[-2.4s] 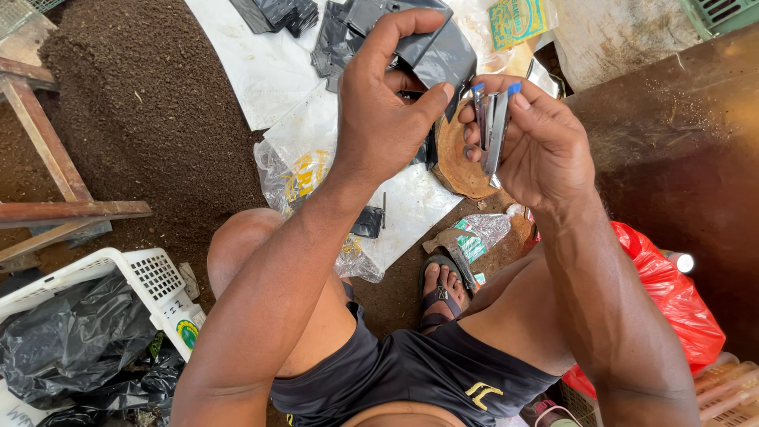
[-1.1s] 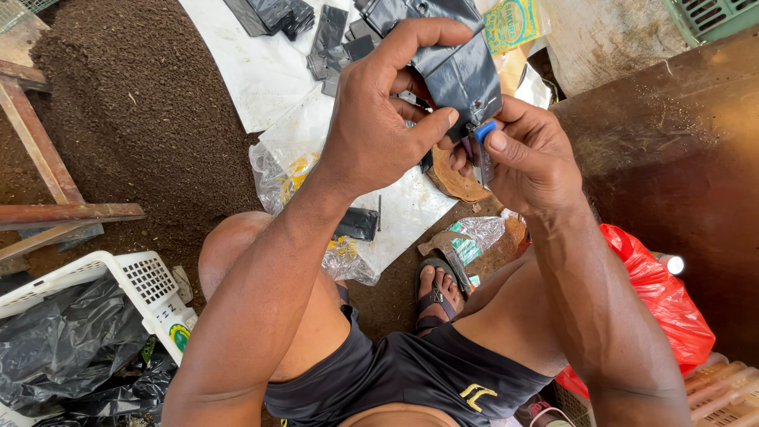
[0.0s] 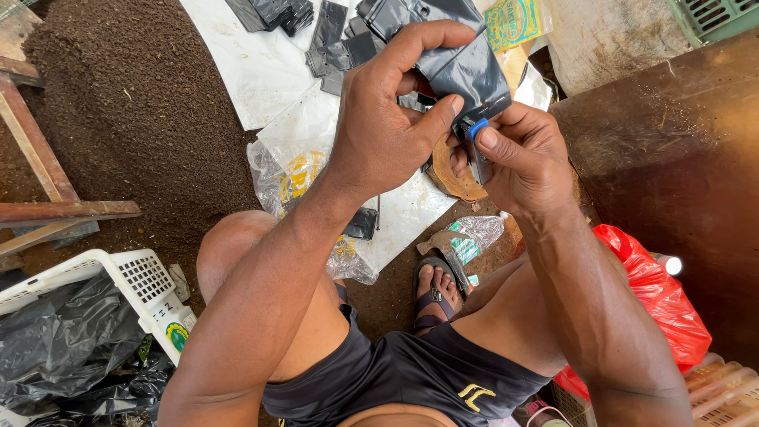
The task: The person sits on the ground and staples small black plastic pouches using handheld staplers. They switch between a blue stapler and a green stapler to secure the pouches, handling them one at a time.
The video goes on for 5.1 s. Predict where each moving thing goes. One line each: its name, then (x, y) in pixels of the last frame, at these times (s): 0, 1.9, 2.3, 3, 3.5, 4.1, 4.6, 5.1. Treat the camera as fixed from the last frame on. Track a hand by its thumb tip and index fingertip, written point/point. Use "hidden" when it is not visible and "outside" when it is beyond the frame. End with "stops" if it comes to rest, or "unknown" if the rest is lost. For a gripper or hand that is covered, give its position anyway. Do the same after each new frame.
bunch of black plastic pouches: (463, 65) (426, 5) (476, 16) (604, 37) (609, 51) (641, 49) (505, 53) (505, 88)
blue-tipped stapler: (477, 145) (569, 111) (615, 226) (615, 226) (615, 226) (615, 226) (615, 226) hidden
green-tipped stapler: hidden hidden hidden hidden hidden (444, 154) (449, 163) (520, 188)
left hand: (457, 96)/(463, 44) outside outside/(436, 3) (580, 17)/outside (608, 6)/(581, 34) (647, 8)/(623, 4) (513, 76)/(515, 15) (505, 136)/(503, 61)
right hand: (483, 134)/(468, 118) (540, 113)/(560, 110) (546, 104)/(541, 92) (432, 126)/(447, 128) (453, 170)/(464, 156) (437, 161)/(449, 155) (440, 173)/(449, 167) (505, 197)/(523, 186)

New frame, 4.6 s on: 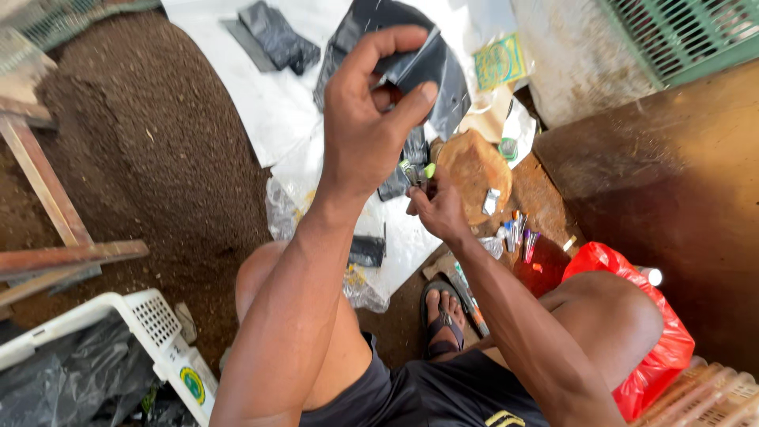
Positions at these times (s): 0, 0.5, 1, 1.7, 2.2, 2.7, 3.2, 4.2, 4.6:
bunch of black plastic pouches: (421, 71) (423, 98) (429, 105) (437, 107) (438, 117) (440, 118) (448, 124) (437, 117) (433, 137)
green-tipped stapler: (417, 176) (466, 185) (464, 185) (467, 190) (462, 199) (461, 200) (462, 196) (551, 183) (517, 183)
left hand: (431, 89)/(422, 42) (432, 137)/(417, 77) (432, 146)/(426, 89) (444, 148)/(439, 91) (448, 154)/(448, 97) (450, 161)/(452, 103) (455, 163)/(459, 107) (443, 137)/(450, 129) (405, 111)/(389, 61)
right hand: (411, 186)/(419, 180) (454, 194)/(468, 182) (454, 192)/(469, 182) (473, 208)/(473, 150) (476, 210)/(451, 173) (473, 211)/(452, 173) (472, 204)/(457, 172) (490, 176)/(491, 154) (462, 180)/(467, 186)

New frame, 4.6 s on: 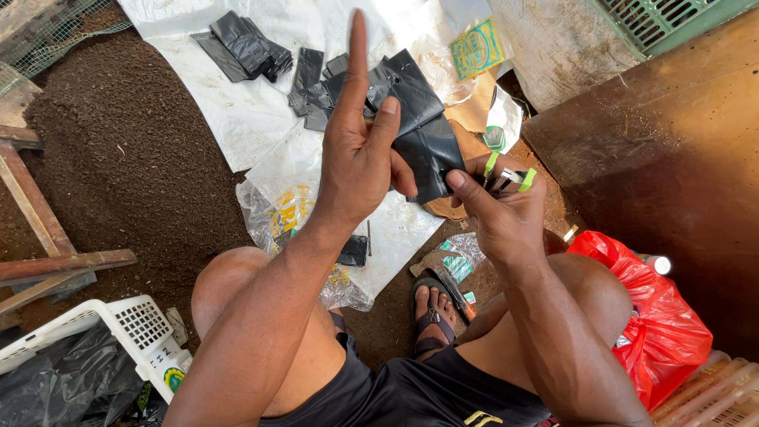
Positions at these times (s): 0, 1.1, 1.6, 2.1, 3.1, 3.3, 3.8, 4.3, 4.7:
bunch of black plastic pouches: (421, 133) (401, 114) (400, 105) (410, 115) (417, 120) stops
green-tipped stapler: (506, 180) (488, 175) (441, 189) (443, 193) (446, 192) (447, 191) (444, 192) (452, 195) (462, 189)
left hand: (391, 107)/(374, 53) (417, 137)/(417, 95) (417, 135)/(415, 89) (422, 143)/(424, 99) (431, 153)/(435, 107) (431, 154)/(437, 108) (429, 158)/(437, 111) (424, 153)/(428, 104) (428, 156)/(432, 109)
right hand: (451, 177)/(456, 183) (462, 178)/(456, 160) (463, 182)/(435, 167) (456, 188)/(433, 171) (456, 188)/(436, 167) (455, 187)/(439, 168) (447, 192)/(443, 180) (467, 194)/(440, 171) (477, 180)/(450, 164)

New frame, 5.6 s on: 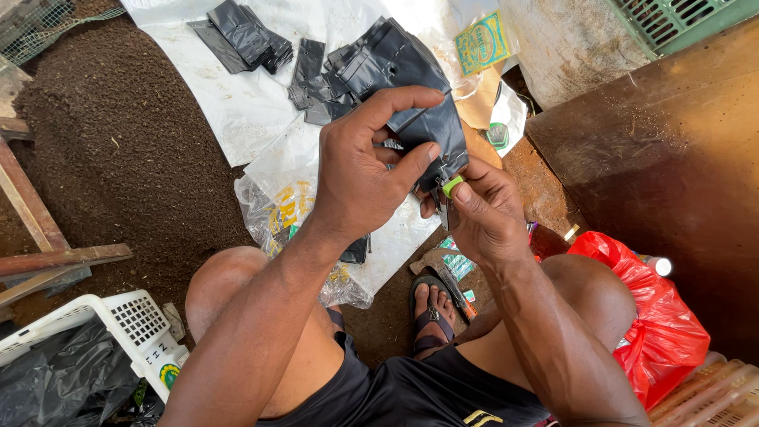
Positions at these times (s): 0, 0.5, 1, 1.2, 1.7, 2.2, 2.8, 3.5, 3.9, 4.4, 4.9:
bunch of black plastic pouches: (425, 116) (425, 115) (431, 120) (437, 134) (421, 128) (430, 136) (404, 102) (417, 110) (421, 115) stops
green-tipped stapler: (448, 195) (445, 195) (476, 186) (513, 184) (502, 179) (525, 179) (487, 176) (455, 188) stops
left hand: (433, 145)/(437, 97) (438, 148)/(442, 100) (428, 148)/(439, 101) (426, 157)/(444, 111) (388, 106)/(359, 21) (408, 127)/(431, 106) (423, 132)/(420, 82) (428, 143)/(428, 89) (433, 149)/(435, 98) stops
right hand: (461, 189)/(434, 170) (458, 187)/(431, 169) (455, 185)/(446, 160) (466, 176)/(468, 164) (446, 173)/(456, 175) (475, 162)/(476, 165) (487, 177)/(465, 149) (478, 180)/(443, 168) (472, 178)/(442, 169) stops

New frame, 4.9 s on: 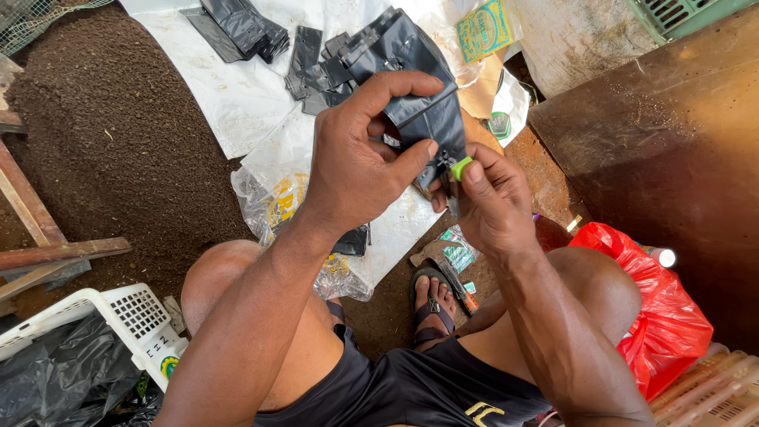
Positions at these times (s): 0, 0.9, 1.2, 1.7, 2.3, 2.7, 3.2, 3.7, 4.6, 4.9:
bunch of black plastic pouches: (421, 104) (421, 104) (420, 99) (426, 102) (432, 110) (420, 98) (426, 116) (439, 104) (413, 92) (423, 85)
green-tipped stapler: (457, 174) (472, 174) (457, 186) (447, 185) (503, 175) (497, 163) (508, 174) (516, 148) (454, 174) (457, 174)
left hand: (431, 143)/(434, 86) (432, 142)/(435, 84) (433, 134)/(431, 78) (436, 139)/(436, 84) (413, 146)/(432, 83) (401, 93)/(395, 64) (387, 93)/(426, 88) (419, 114)/(447, 110) (422, 118)/(429, 86) (431, 127)/(441, 97)
right hand: (473, 164)/(446, 160) (492, 159)/(463, 155) (482, 175)/(440, 158) (465, 175)/(437, 165) (466, 180)/(452, 145) (440, 163)/(458, 151) (460, 159)/(461, 153) (483, 143)/(480, 148) (484, 160)/(444, 151) (481, 166)/(439, 142)

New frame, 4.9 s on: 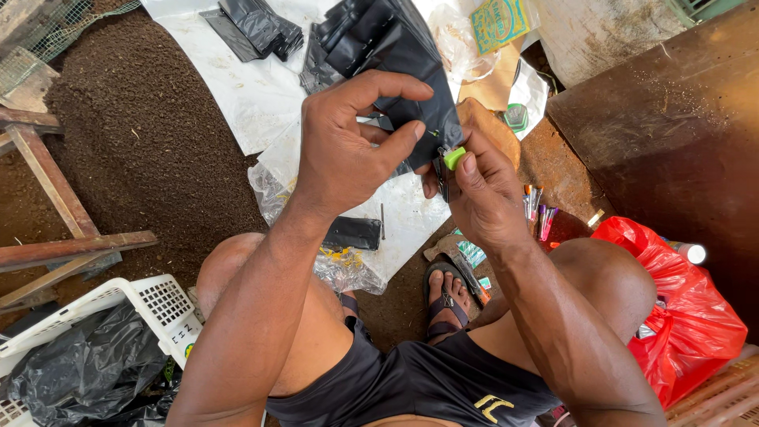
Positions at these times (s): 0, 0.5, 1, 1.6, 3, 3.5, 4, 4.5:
bunch of black plastic pouches: (409, 77) (411, 74) (414, 75) (407, 81) (410, 74) (409, 74) (415, 91) (417, 117)
green-tipped stapler: (448, 166) (446, 162) (448, 159) (462, 159) (439, 169) (454, 167) (501, 142) (504, 157)
left hand: (419, 119)/(426, 88) (419, 120)/(427, 90) (421, 123)/(429, 93) (416, 126)/(425, 95) (424, 122)/(433, 90) (420, 121)/(427, 87) (411, 94)/(422, 78) (377, 87)/(418, 82)
right hand: (471, 157)/(432, 135) (464, 155)/(432, 133) (464, 151)/(442, 145) (481, 141)/(449, 131) (455, 157)/(428, 146) (467, 158)/(438, 138) (441, 151)/(462, 134) (455, 145)/(460, 153)

